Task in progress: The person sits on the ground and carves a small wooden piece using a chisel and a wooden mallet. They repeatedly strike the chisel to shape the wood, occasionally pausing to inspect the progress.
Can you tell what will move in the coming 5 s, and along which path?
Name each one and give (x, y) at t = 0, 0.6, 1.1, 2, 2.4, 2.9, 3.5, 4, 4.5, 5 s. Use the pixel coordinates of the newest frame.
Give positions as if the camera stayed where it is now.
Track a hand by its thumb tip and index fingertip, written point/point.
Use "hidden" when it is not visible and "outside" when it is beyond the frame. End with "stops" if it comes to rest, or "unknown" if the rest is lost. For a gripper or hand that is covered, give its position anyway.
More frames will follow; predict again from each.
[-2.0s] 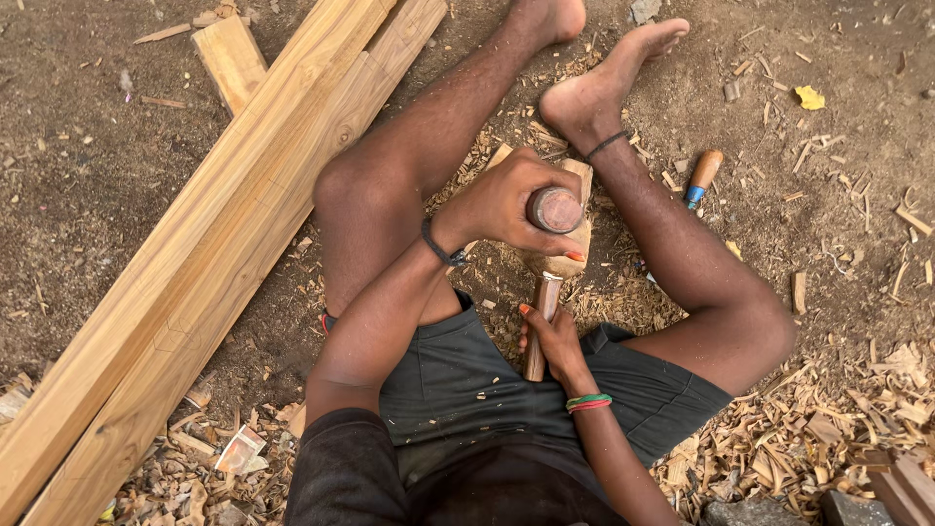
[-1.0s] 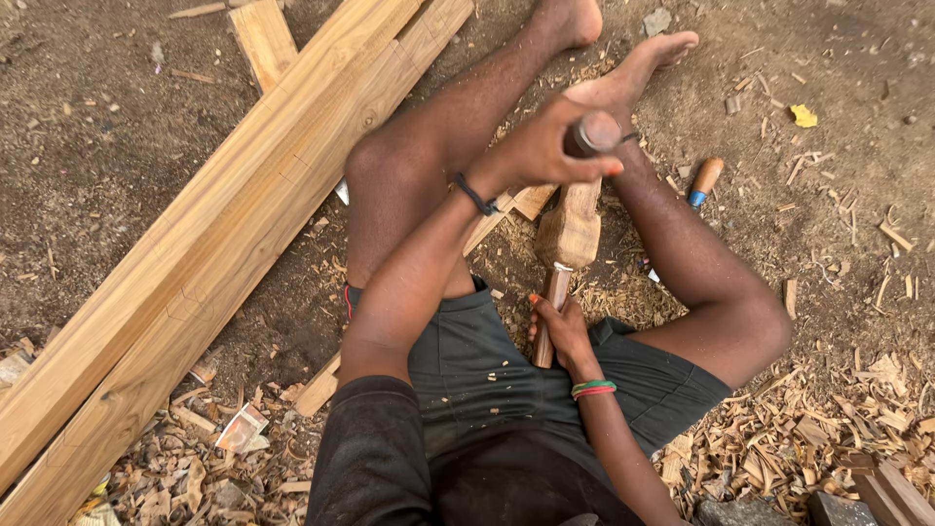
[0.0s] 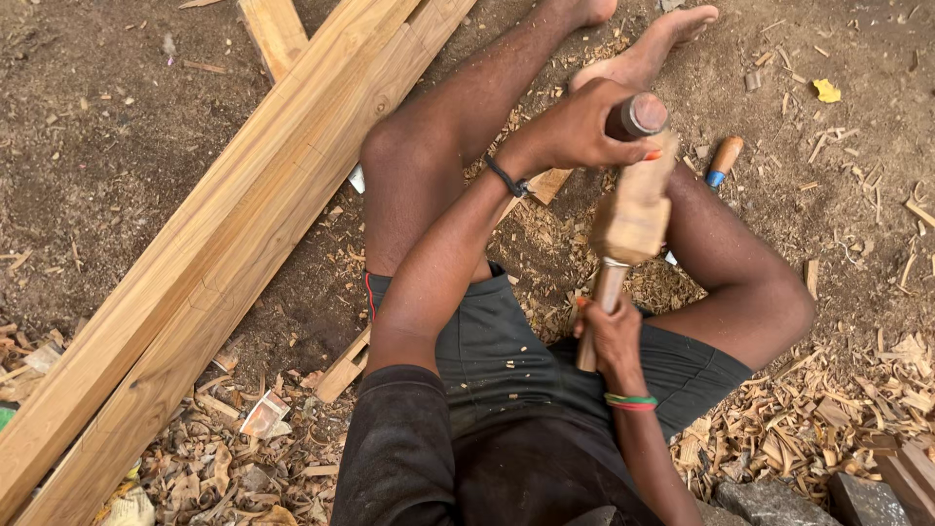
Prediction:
wooden mallet: (628, 231) (678, 192) (731, 152) (768, 173) (906, 270) (903, 286) (900, 302) (895, 292) (891, 284) (850, 240)
chisel with dark wooden handle: (631, 120) (639, 118) (624, 126) (629, 137) (615, 129) (610, 137) (601, 141) (606, 150) (587, 142) (589, 148)
left hand: (656, 163)/(653, 139) (660, 165)/(652, 140) (648, 167)/(649, 122) (649, 172)/(649, 144) (637, 165)/(637, 137) (631, 177)/(630, 152) (622, 174)/(616, 154) (626, 188)/(622, 168) (609, 175)/(607, 154) (609, 183)/(605, 163)
right hand: (590, 305)/(595, 293) (808, 207)/(850, 211) (735, 246)/(773, 250) (736, 267)/(763, 262) (767, 299)/(813, 300) (768, 249)/(802, 236) (719, 284)/(803, 272) (598, 73)/(701, 48) (733, 311)/(758, 308) (705, 196)/(719, 179)

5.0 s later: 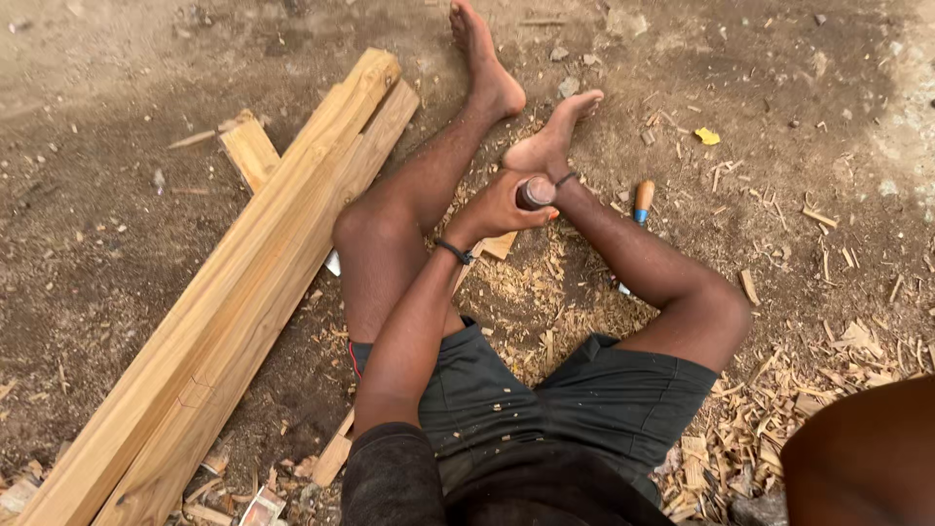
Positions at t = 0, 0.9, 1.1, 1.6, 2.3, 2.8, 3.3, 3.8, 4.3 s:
wooden mallet: (759, 220) (659, 162) (616, 214) (558, 267) (594, 212) (580, 227) (576, 232) (581, 235) (709, 145)
chisel with dark wooden handle: (532, 194) (528, 206) (524, 207) (512, 234) (566, 151) (498, 154) (463, 141) (465, 166) (528, 186)
left hand: (555, 218)/(549, 203) (548, 230)/(528, 219) (540, 228)/(539, 214) (541, 234)/(526, 228) (597, 119)/(584, 119) (542, 164)/(518, 162) (508, 141)/(489, 154) (511, 168)/(495, 172) (561, 209)/(547, 194)
right hand: (642, 215)/(649, 200) (661, 245)/(681, 235) (662, 296)/(678, 253) (594, 323)/(604, 301) (606, 271)/(607, 267) (593, 290)/(592, 293) (581, 277)/(582, 280) (579, 281)/(584, 279) (661, 244)/(687, 253)

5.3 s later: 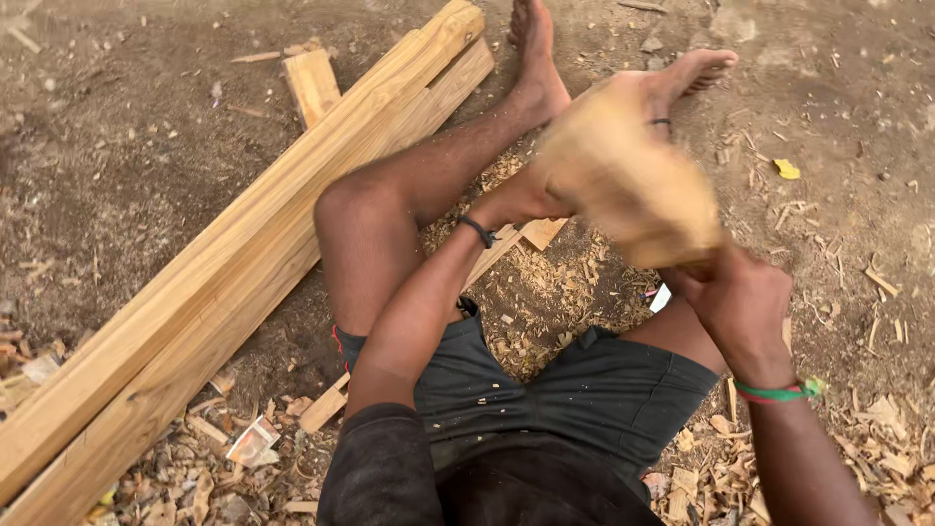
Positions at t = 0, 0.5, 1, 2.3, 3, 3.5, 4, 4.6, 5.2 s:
wooden mallet: (643, 190) (644, 181) (627, 254) (569, 259) stops
chisel with dark wooden handle: (561, 183) (563, 190) (561, 223) (624, 176) (555, 312) (611, 284) (623, 294) (627, 278) (627, 270)
short wooden piece with mortise slots: (486, 256) (486, 256) (486, 256) (486, 256) (486, 256) (335, 424) (512, 276) (490, 280) (488, 282)
left hand: (579, 212)/(584, 185) (577, 225)/(583, 197) (578, 239)/(577, 205) (648, 202)/(632, 195) (615, 342)/(594, 308) (394, 342)/(385, 315) (384, 320)/(381, 294) (395, 352)/(389, 327) (391, 352)/(382, 328)
right hand: (669, 271)/(703, 246) (697, 253)/(724, 240) (597, 300)/(595, 296) (592, 289)/(600, 284) (555, 315)/(533, 286) (594, 296)/(580, 298) (594, 307)/(593, 311) (598, 294)/(595, 296) (604, 286)/(600, 286)

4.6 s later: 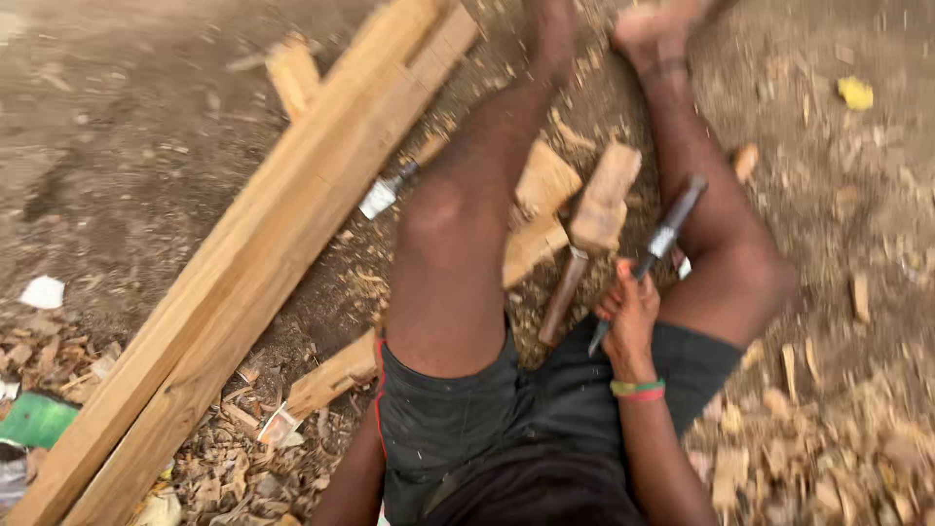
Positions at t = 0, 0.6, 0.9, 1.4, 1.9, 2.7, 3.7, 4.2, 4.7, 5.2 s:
chisel with dark wooden handle: (654, 251) (659, 243) (653, 240) (637, 237) (640, 247) (643, 249) (625, 246) (634, 244) (641, 259) (633, 261)
short wooden piece with mortise slots: (516, 259) (509, 273) (508, 271) (539, 266) (533, 234) (529, 230) (541, 246) (530, 236) (506, 232) (505, 244)
left hand: (430, 329)/(425, 306) (428, 330)/(420, 307) (428, 328)/(420, 305) (423, 326)/(413, 303) (434, 301)/(428, 288) (438, 292)/(435, 285) (444, 306)/(439, 296) (432, 295)/(426, 283) (435, 287)/(429, 274) (426, 289)/(418, 277)
right hand: (622, 269)/(621, 272) (631, 261)/(629, 261) (624, 259)/(624, 258) (609, 260)/(610, 257) (610, 266)/(609, 264) (617, 262)/(616, 266) (600, 266)/(599, 263) (609, 263)/(607, 261) (612, 276)/(611, 273) (606, 277)/(605, 274)

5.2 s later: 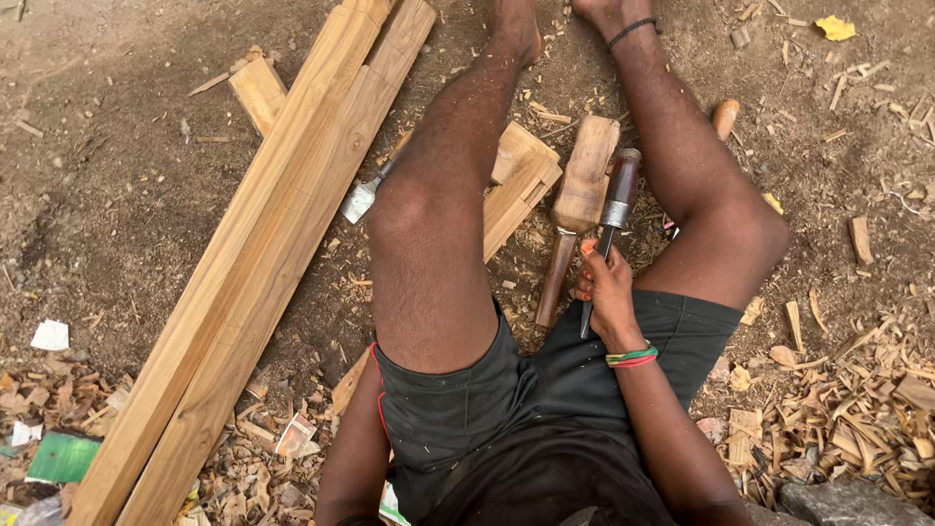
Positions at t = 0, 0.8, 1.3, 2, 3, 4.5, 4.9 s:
chisel with dark wooden handle: (611, 228) (607, 219) (600, 216) (596, 213) (588, 215) (592, 217) (591, 222)
short wooden piece with mortise slots: (497, 222) (501, 203) (514, 202) (518, 205) (508, 202) (508, 180) (521, 198)
left hand: (420, 287)/(412, 276) (418, 288)/(409, 276) (415, 287)/(405, 274) (414, 288)/(403, 274) (410, 275)/(400, 259) (413, 274)/(413, 280) (441, 300)/(439, 297)
right hand: (585, 250)/(585, 246) (585, 242)/(584, 241) (579, 240)/(579, 236) (576, 238)/(575, 234) stops

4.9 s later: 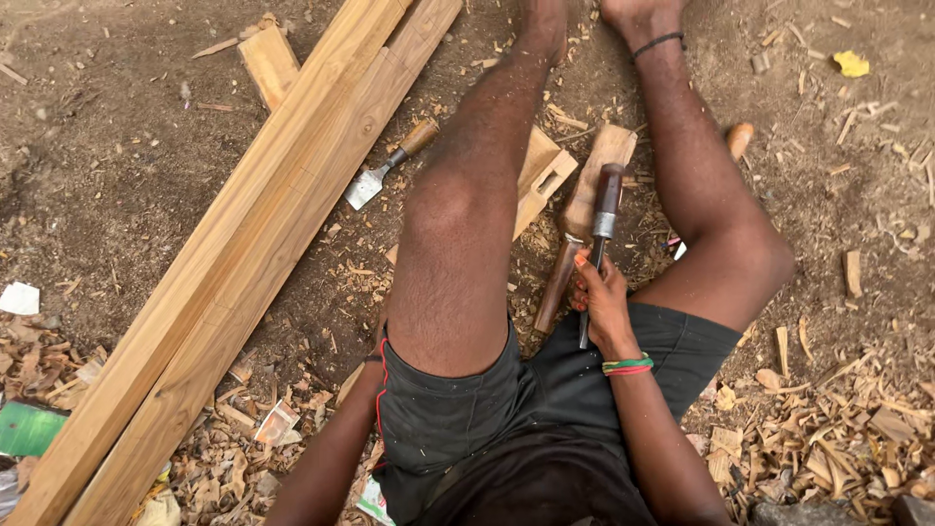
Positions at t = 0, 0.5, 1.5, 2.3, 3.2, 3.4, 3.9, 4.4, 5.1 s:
wooden mallet: (580, 215) (580, 215) (580, 215) (580, 215) (580, 215) (580, 215) (580, 215) (598, 215) (599, 222)
chisel with dark wooden handle: (600, 240) (629, 242) (784, 303) (744, 280) (758, 311) hidden hidden hidden hidden
blue chisel with light wooden handle: (738, 143) (738, 143) (738, 143) (738, 143) outside outside (619, 96) (591, 90) (576, 130)
short wooden piece with mortise slots: (526, 209) (526, 209) (489, 233) stops
left hand: (437, 303)/(435, 300) (434, 321)/(432, 305) (404, 223)/(400, 216) (422, 152)/(411, 140) (370, 267)/(373, 244) (511, 185)/(514, 145) (661, 83)/(655, 84) (619, 153)/(633, 120) (617, 194)/(639, 159)
right hand: (579, 260)/(578, 255) (617, 261)/(606, 252) (762, 318)/(768, 315) (736, 286)/(740, 289) (868, 282)/(868, 282) (911, 314)/(901, 332) (609, 175)/(629, 182) (562, 258)/(584, 271) (568, 246)/(585, 249)

